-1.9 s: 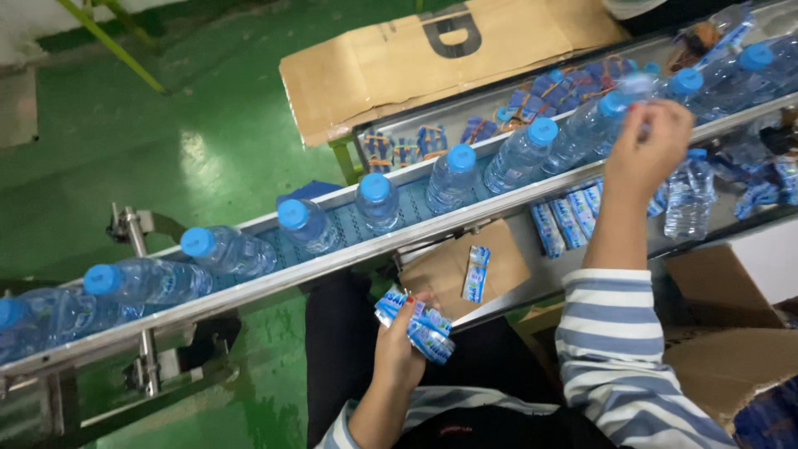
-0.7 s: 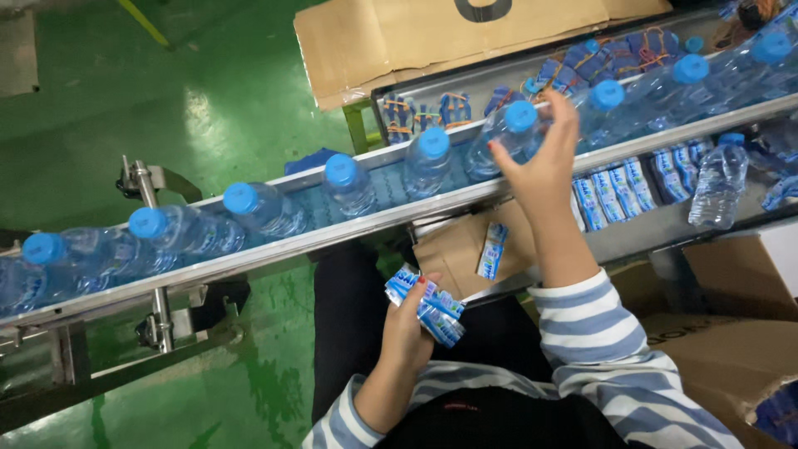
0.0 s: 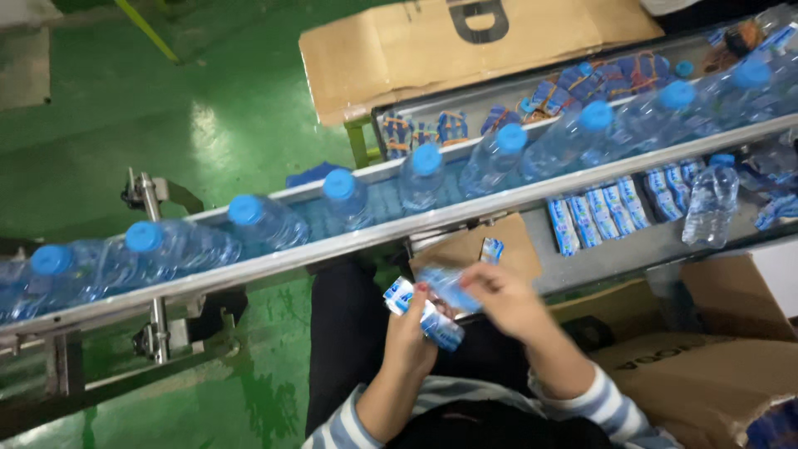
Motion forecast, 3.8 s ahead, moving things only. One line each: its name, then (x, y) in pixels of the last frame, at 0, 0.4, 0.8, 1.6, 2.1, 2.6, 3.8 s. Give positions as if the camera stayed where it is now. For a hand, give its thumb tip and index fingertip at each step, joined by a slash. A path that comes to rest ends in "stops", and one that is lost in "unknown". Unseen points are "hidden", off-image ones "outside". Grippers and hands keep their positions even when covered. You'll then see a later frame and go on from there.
bunch of blue label sleeves: (424, 316) (425, 313) (419, 309) (424, 311) (430, 312) (431, 303) (443, 295)
blue label sleeve: (446, 287) (544, 120) hidden hidden hidden hidden hidden
blue label sleeve: hidden hidden hidden (754, 76) (655, 114) hidden hidden
left hand: (424, 284)/(427, 293) (421, 285)/(434, 277) (419, 287)/(424, 284) (428, 286)/(438, 281) (429, 286)/(443, 284) (439, 284)/(439, 277) (445, 261)/(447, 263)
right hand: (466, 285)/(462, 284) (548, 134)/(558, 149) (478, 221)/(513, 181) (760, 87)/(746, 102) (633, 111)/(693, 78) (519, 250)/(517, 241) (515, 159)/(597, 108)

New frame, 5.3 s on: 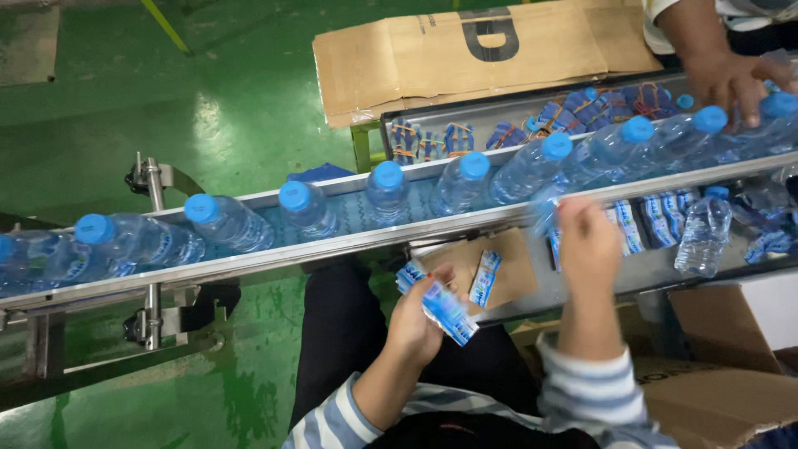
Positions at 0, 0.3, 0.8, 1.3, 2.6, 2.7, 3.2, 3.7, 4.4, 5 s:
bunch of blue label sleeves: (438, 303) (435, 300) (423, 300) (436, 301) (410, 304) (401, 304) (410, 301) (409, 301) (408, 298) (392, 298)
blue label sleeve: (545, 215) (516, 165) hidden hidden hidden hidden hidden hidden hidden hidden
blue label sleeve: hidden hidden hidden hidden hidden hidden (516, 135) (447, 187) hidden hidden
left hand: (432, 274)/(444, 269) (432, 271)/(443, 266) (437, 272)/(432, 275) (434, 272)/(448, 268) (414, 273)/(414, 275) (410, 272)/(407, 275) (404, 272)/(417, 269) (413, 271)/(417, 269) (401, 269)/(415, 262) (395, 269)/(398, 264)
right hand: (567, 202)/(566, 220) (497, 169)/(533, 170) (449, 293)/(450, 287) (585, 145)/(586, 162) (406, 231)/(452, 170) (416, 284)/(427, 261) (521, 154)/(526, 166) (426, 199)/(478, 146) (475, 161)/(479, 175) (411, 294)/(409, 284)

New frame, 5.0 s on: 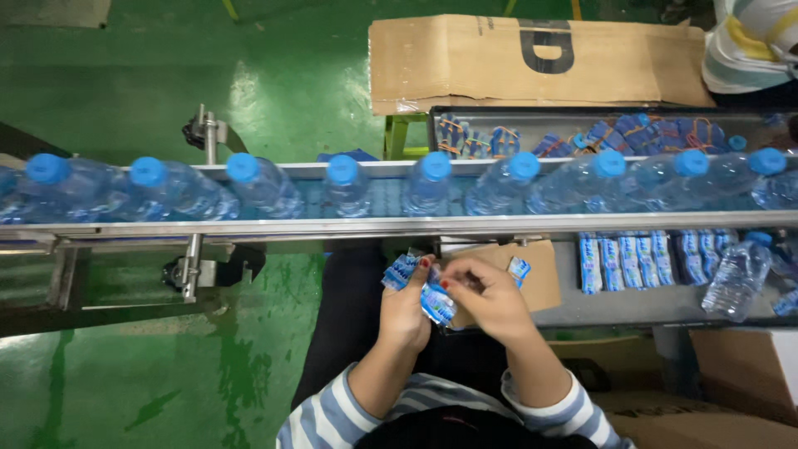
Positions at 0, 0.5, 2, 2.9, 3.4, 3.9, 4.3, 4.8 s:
bunch of blue label sleeves: (419, 288) (440, 290) stops
blue label sleeve: (436, 297) (545, 161) hidden hidden hidden hidden hidden hidden
blue label sleeve: hidden hidden hidden (557, 232) (525, 185) hidden hidden hidden
blue label sleeve: hidden hidden hidden hidden hidden (525, 256) (577, 181) hidden
left hand: (427, 260)/(429, 256) (439, 261)/(446, 257) (446, 270)/(443, 261) (443, 262)/(444, 266) (456, 268)/(455, 268) (441, 265)/(456, 258) (451, 254)/(454, 255) (454, 265)/(445, 260)
right hand: (441, 287)/(441, 276) (541, 166)/(557, 185) (499, 181)/(564, 140) (584, 224)/(582, 236) (497, 195)/(570, 146) (549, 253)/(542, 254) (552, 182)/(601, 176) (504, 231)/(549, 203)

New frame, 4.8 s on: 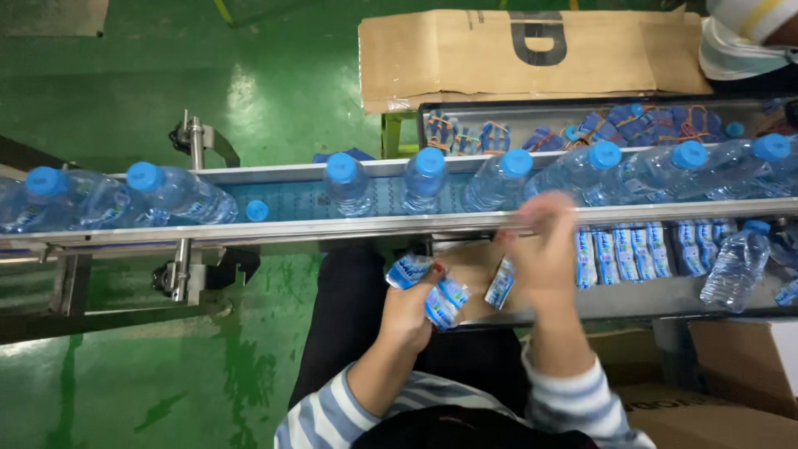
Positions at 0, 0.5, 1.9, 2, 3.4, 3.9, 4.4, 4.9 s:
bunch of blue label sleeves: (428, 289) (439, 293) (441, 293) (442, 294) (436, 291) (446, 297) (446, 296) (449, 286)
blue label sleeve: hidden hidden (540, 173) (522, 179) hidden hidden hidden hidden
blue label sleeve: hidden hidden hidden hidden (456, 298) (716, 151) hidden hidden
left hand: (443, 266)/(435, 260) (442, 262)/(454, 260) (445, 265)/(453, 265) (445, 262)/(449, 265) (454, 272)/(451, 266) (448, 266)/(460, 270) (455, 274)/(458, 270) (466, 269)/(459, 262)
right hand: (490, 231)/(535, 201) (563, 164)/(563, 177) (506, 179)/(559, 158) (491, 186)/(569, 132) (463, 288)/(468, 281) (708, 156)/(713, 178) (604, 219)/(654, 208) (476, 296)/(478, 292)

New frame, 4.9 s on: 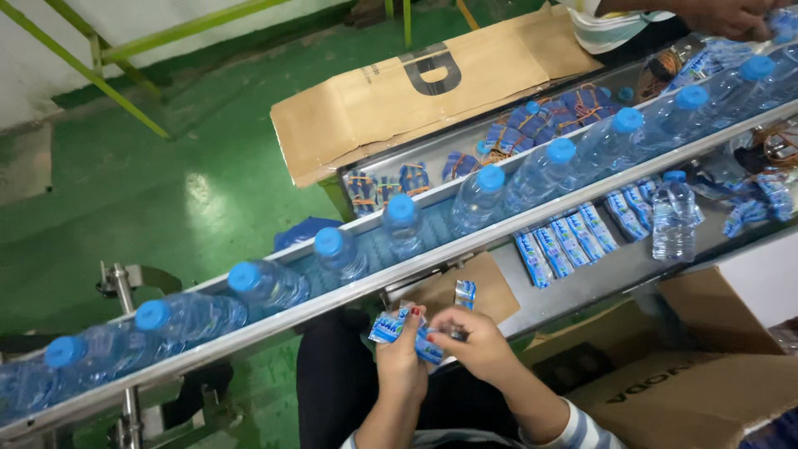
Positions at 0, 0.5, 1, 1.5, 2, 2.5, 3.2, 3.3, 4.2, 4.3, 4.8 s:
bunch of blue label sleeves: (407, 334) (421, 338) (412, 339) (410, 344) (416, 345) (409, 347) (418, 348) stops
blue label sleeve: (426, 342) (563, 137) hidden hidden hidden hidden hidden hidden hidden hidden hidden
blue label sleeve: hidden hidden hidden (621, 179) (561, 160) hidden hidden hidden hidden hidden hidden
blue label sleeve: hidden hidden hidden hidden hidden (435, 317) (512, 180) (499, 187) hidden hidden hidden
blue label sleeve: hidden hidden hidden hidden hidden hidden hidden hidden (550, 203) (589, 151) (492, 190)
left hand: (416, 312)/(409, 307) (415, 311)/(433, 303) (412, 317)/(423, 312) (400, 322)/(419, 304) (403, 321)/(422, 308) (412, 319)/(414, 317) (408, 319)/(426, 314) (410, 319)/(425, 315) (406, 327)/(425, 311) (408, 318)/(426, 315) (408, 319)/(423, 314)
right hand: (432, 337)/(433, 331) (564, 147)/(575, 160) (476, 253)/(485, 266) (638, 169)/(628, 178) (525, 168)/(592, 135) (449, 314)/(449, 315) (486, 193)/(530, 153) (475, 196)/(522, 152) (571, 190)/(570, 204) (604, 155)/(595, 152) (466, 209)/(510, 157)

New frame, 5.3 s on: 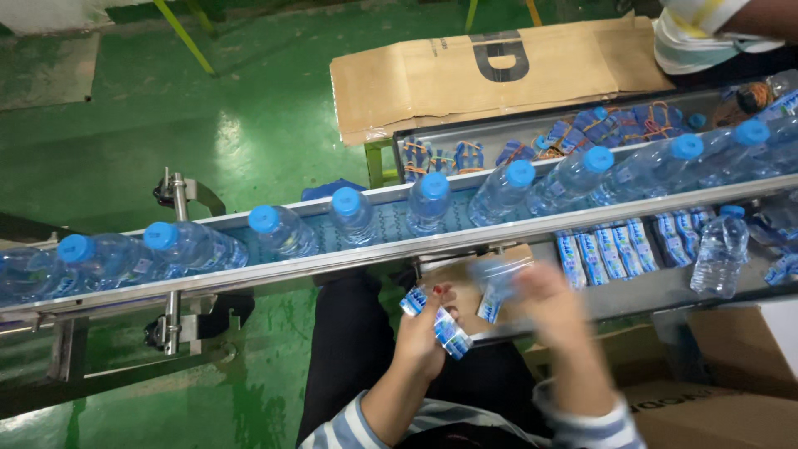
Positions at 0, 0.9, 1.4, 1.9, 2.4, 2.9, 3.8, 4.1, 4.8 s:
bunch of blue label sleeves: (436, 322) (436, 318) (438, 314) (436, 308) (423, 332) (411, 332) (406, 347) (401, 347) (400, 342)
blue label sleeve: (501, 272) (642, 166) hidden hidden hidden hidden hidden hidden hidden
blue label sleeve: hidden hidden hidden hidden (442, 321) (433, 323) (490, 179) (458, 203) hidden
left hand: (440, 288)/(449, 286) (439, 286)/(448, 285) (443, 290)/(450, 287) (438, 285)/(439, 286) (434, 311)/(431, 308) (427, 311)/(422, 316) (401, 321)/(417, 316) (393, 318)/(409, 308) (404, 318)/(407, 314)
right hand: (514, 304)/(519, 276) (627, 161)/(680, 138) (578, 226)/(645, 200) (458, 301)/(453, 286) (447, 317)/(447, 309) (445, 322)/(438, 311) (493, 195)/(501, 204) (439, 227)/(471, 172) (436, 331)/(431, 323)

